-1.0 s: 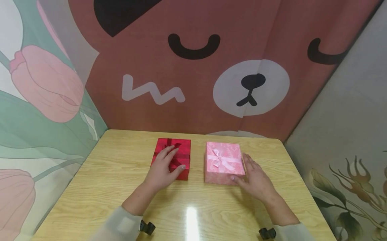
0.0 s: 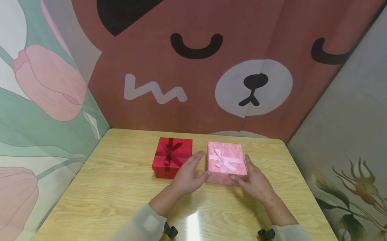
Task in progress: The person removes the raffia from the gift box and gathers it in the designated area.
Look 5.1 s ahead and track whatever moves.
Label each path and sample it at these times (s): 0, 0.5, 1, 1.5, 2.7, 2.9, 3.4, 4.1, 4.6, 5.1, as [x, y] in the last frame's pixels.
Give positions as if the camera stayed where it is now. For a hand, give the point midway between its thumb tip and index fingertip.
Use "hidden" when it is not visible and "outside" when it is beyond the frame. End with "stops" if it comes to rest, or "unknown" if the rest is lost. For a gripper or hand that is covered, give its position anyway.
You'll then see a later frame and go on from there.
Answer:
pink gift box lid with bow: [226, 158] [226, 158] [227, 159] [226, 159] [228, 152] [227, 151] [222, 148] [210, 145] [201, 145] [191, 146]
left hand: [209, 163] [213, 166] [213, 166] [214, 165] [214, 160] [213, 159] [208, 156] [196, 154] [186, 154] [176, 155]
right hand: [241, 165] [241, 165] [241, 165] [240, 165] [243, 160] [242, 159] [237, 157] [226, 156] [217, 155] [207, 155]

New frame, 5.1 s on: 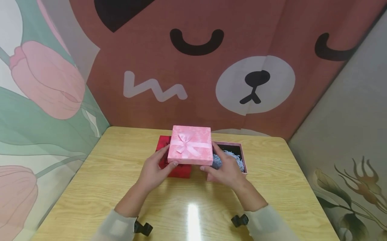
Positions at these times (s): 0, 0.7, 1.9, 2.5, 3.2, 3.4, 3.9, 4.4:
pink gift box lid with bow: [191, 145] [174, 143] [149, 140] [142, 143] [133, 147] [130, 149] [125, 153] [124, 157]
left hand: [176, 154] [158, 152] [132, 146] [121, 148] [112, 155] [109, 158] [106, 163] [107, 165]
right hand: [208, 154] [193, 155] [171, 156] [160, 160] [151, 161] [148, 161] [143, 163] [142, 166]

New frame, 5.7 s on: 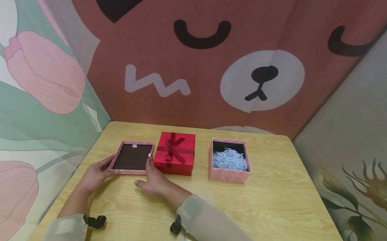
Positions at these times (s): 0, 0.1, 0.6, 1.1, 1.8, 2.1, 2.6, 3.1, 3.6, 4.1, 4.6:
left hand: [119, 162] [119, 162] [118, 164] [117, 163] [117, 153] [123, 152] [136, 151] [147, 150] [162, 152] [181, 154] [195, 157]
right hand: [143, 170] [143, 170] [143, 170] [143, 171] [143, 172] [147, 169] [162, 163] [179, 158] [197, 155] [212, 153] [223, 153]

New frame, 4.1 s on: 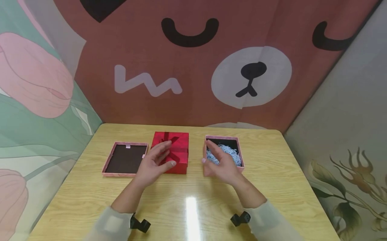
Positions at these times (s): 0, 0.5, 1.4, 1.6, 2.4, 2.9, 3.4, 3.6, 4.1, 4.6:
light blue raffia bundle: [226, 155] [226, 155] [226, 155] [226, 155] [226, 155] [226, 155] [226, 155] [216, 150] stops
left hand: [174, 153] [189, 155] [212, 161] [212, 160] [213, 157] stops
right hand: [206, 150] [217, 149] [218, 148] [218, 149] [213, 151] [210, 154] [209, 157] [210, 158] [212, 161] [213, 160]

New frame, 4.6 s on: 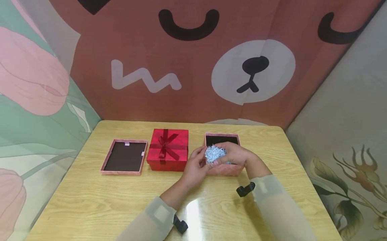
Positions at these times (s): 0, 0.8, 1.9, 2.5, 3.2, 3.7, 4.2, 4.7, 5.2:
light blue raffia bundle: [216, 155] [221, 151] [236, 145] [253, 143] [268, 150] [271, 156] [270, 159] stops
right hand: [213, 158] [217, 148] [234, 136] [251, 137] [269, 141] [273, 146] [272, 149] stops

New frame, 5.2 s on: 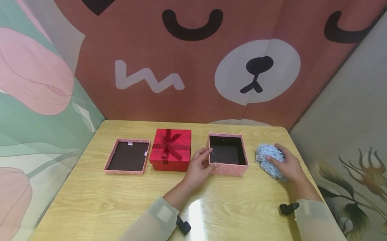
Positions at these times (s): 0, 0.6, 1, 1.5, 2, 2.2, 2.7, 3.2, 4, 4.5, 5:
left hand: [217, 156] [217, 156] [216, 155] [215, 152] [214, 150] [212, 149] [205, 145] [192, 142] [163, 142] [154, 146] [157, 153]
right hand: [275, 150] [274, 145] [265, 143] [254, 142] [237, 144] [231, 144] [216, 145] [202, 149] [187, 155] stops

